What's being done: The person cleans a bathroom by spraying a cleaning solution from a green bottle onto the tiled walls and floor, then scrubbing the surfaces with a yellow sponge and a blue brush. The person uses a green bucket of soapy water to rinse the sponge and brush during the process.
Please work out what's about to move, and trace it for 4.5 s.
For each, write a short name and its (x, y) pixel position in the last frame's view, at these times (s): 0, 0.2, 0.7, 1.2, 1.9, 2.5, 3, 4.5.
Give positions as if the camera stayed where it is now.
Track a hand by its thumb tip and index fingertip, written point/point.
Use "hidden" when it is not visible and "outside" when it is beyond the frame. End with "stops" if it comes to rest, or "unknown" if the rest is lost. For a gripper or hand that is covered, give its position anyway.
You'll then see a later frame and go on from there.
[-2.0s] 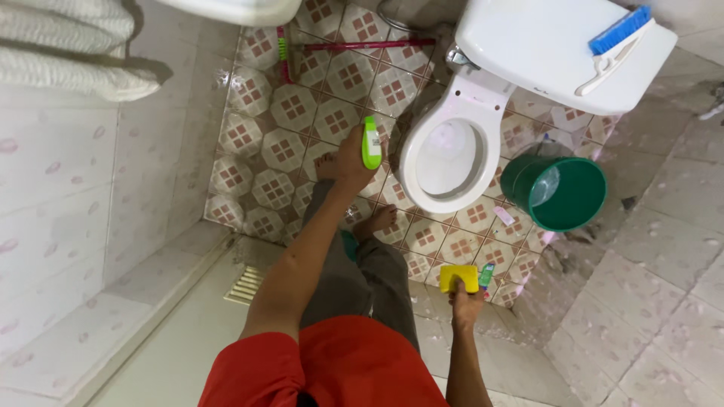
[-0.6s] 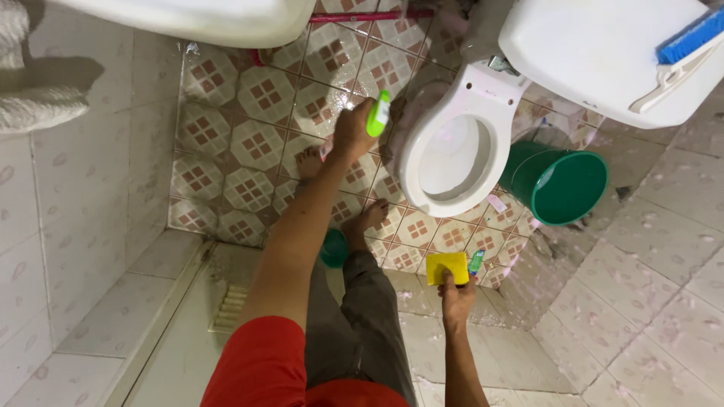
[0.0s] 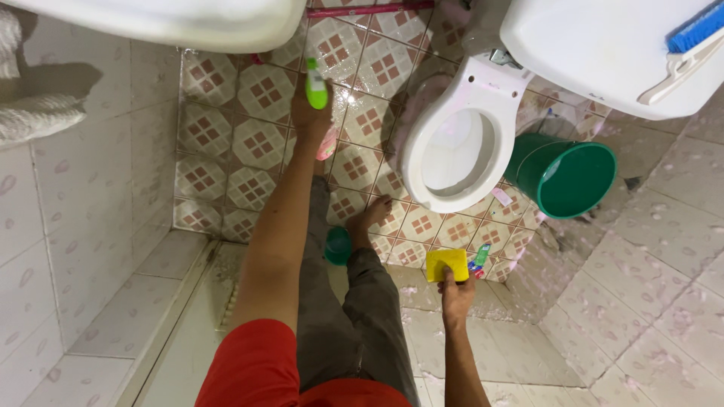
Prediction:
spray bottle with green head: (318, 93) (310, 89) (298, 74) (297, 73) (310, 90) (338, 101) (332, 99) (365, 117)
yellow sponge: (447, 265) (447, 266) (450, 270) (453, 276) (452, 277) (453, 278) (450, 277) (440, 256)
left hand: (330, 80)/(318, 72) (326, 79)/(309, 67) (312, 65)/(301, 56) (314, 63)/(299, 54) (323, 81)/(315, 75) (352, 97)/(344, 86) (346, 95)/(339, 90) (382, 123)/(373, 100)

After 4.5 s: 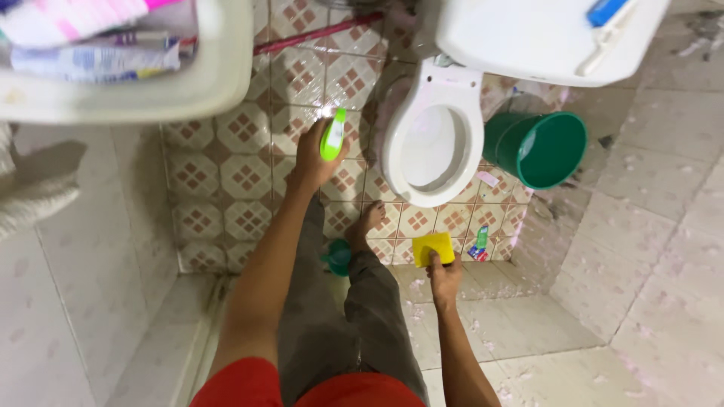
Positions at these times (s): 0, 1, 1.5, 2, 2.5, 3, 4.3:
spray bottle with green head: (333, 138) (429, 128) (464, 142) (472, 145) (383, 134) (372, 138) (312, 137)
left hand: (349, 140)/(336, 121) (454, 127)/(438, 115) (486, 144)/(475, 125) (493, 148)/(482, 127) (398, 131)/(389, 110) (387, 137)/(376, 125) (326, 132)/(315, 127)

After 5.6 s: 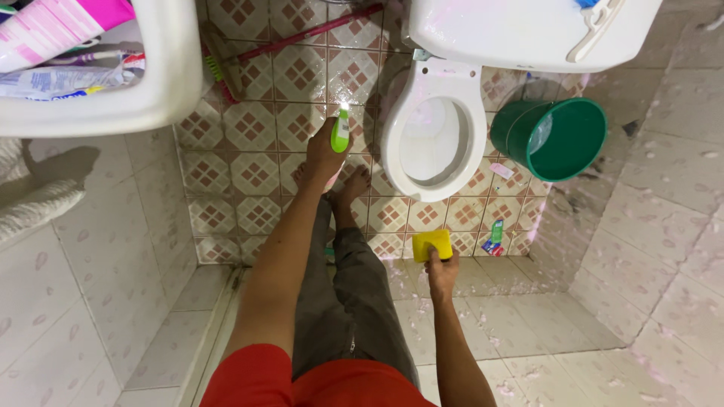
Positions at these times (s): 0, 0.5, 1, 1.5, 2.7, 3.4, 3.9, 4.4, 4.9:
spray bottle with green head: (339, 135) (353, 131) (362, 135) (393, 141) (317, 193) (324, 192) (336, 179) (341, 169) (328, 177)
yellow sponge: (432, 245) (430, 242) (429, 235) (435, 215) outside stops
white scrub brush with blue bristles: (597, 15) (597, 15) (597, 15) (597, 15) (597, 15) (597, 15) outside (656, 15) (456, 258)
left hand: (353, 134)/(342, 123) (367, 131)/(354, 125) (377, 135)/(364, 125) (412, 145)/(401, 114) (330, 182)/(304, 175) (338, 188)/(315, 183) (353, 174)/(329, 160) (359, 161)/(336, 145) (347, 180)/(337, 152)
right hand: (433, 248)/(442, 244) (432, 244)/(439, 244) (431, 239)/(437, 238) (433, 217)/(439, 216) (626, 4)/outside outside (591, 3)/(614, 12) (602, 47)/(608, 47) (443, 264)/(440, 271)

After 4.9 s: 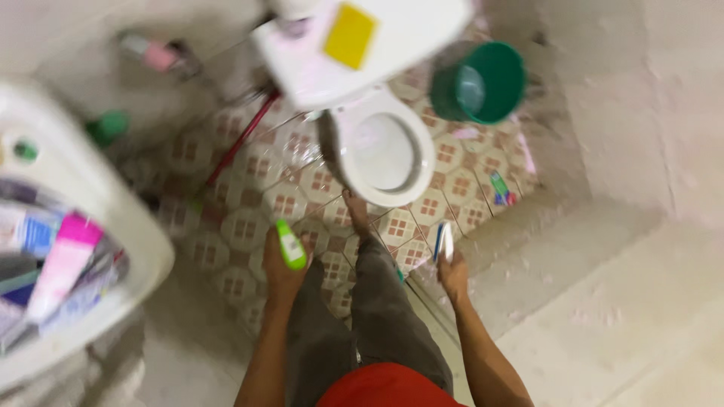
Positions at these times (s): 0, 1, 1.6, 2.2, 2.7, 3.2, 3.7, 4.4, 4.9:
spray bottle with green head: (292, 248) (522, 232) (648, 174) outside outside outside outside outside outside
white scrub brush with blue bristles: (443, 241) (593, 277) (713, 207) outside outside outside outside outside outside
left hand: (308, 241)/(287, 227) (534, 232)/(528, 214) (647, 186)/(666, 157) outside outside outside outside outside outside
right hand: (440, 250)/(443, 257) (566, 272)/(556, 271) (659, 217)/(644, 218) outside outside outside outside outside outside

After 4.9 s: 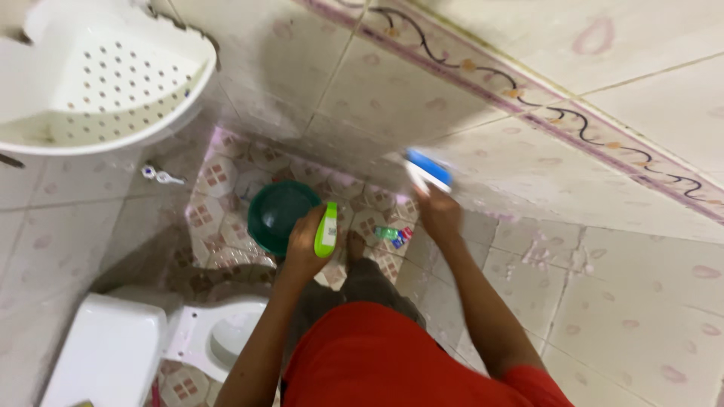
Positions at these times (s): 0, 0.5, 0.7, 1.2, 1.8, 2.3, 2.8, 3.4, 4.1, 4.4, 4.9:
spray bottle with green head: (327, 232) (311, 225) (300, 231) (254, 219) (238, 232) (231, 232) (246, 230) (363, 243) (373, 232) (342, 218) (366, 222)
white scrub brush with blue bristles: (428, 172) (418, 166) (382, 146) (364, 140) (320, 123) (355, 142) (434, 185) (487, 226) (521, 254) (486, 241) (441, 175)
left hand: (338, 231)/(327, 206) (325, 223)/(311, 197) (313, 228)/(298, 202) (270, 215)/(252, 191) (254, 227)/(235, 203) (250, 224)/(231, 201) (264, 219)/(251, 198) (380, 243)/(377, 221) (390, 241)/(392, 221) (358, 228)/(364, 208) (380, 232)/(387, 214)
right hand: (416, 189)/(421, 178) (407, 184)/(409, 177) (374, 164)/(375, 160) (350, 157)/(367, 150) (307, 146)/(318, 139) (338, 156)/(355, 152) (418, 191)/(428, 190) (478, 232)/(477, 238) (504, 260)/(499, 265) (475, 249)/(464, 249) (440, 184)/(430, 176)

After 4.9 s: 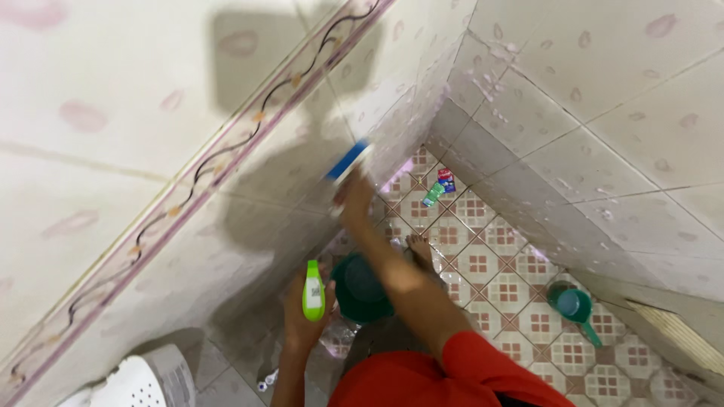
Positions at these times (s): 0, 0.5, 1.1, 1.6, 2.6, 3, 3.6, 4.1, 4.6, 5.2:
spray bottle with green head: (315, 293) (340, 242) (366, 200) (355, 207) (368, 197) (373, 197) (374, 214) (355, 265) (377, 304) (379, 295)
white scrub brush with blue bristles: (350, 164) (409, 104) (378, 141) (415, 96) (414, 105) (414, 101) (397, 93) (363, 153) (381, 165) (342, 189)
left hand: (332, 282)/(321, 266) (357, 233)/(346, 218) (382, 194)/(372, 179) (370, 198)/(359, 185) (385, 188)/(373, 175) (388, 185)/(377, 175) (389, 205)/(374, 192) (369, 251)/(350, 244) (390, 289)/(370, 283) (383, 282)/(362, 284)
right hand: (357, 168)/(347, 174) (414, 109)/(405, 118) (377, 148)/(375, 157) (411, 105)/(405, 116) (414, 108)/(416, 110) (411, 106)/(417, 113) (394, 107)/(393, 111) (361, 160)/(366, 161) (383, 182)/(384, 179) (360, 198)/(363, 190)

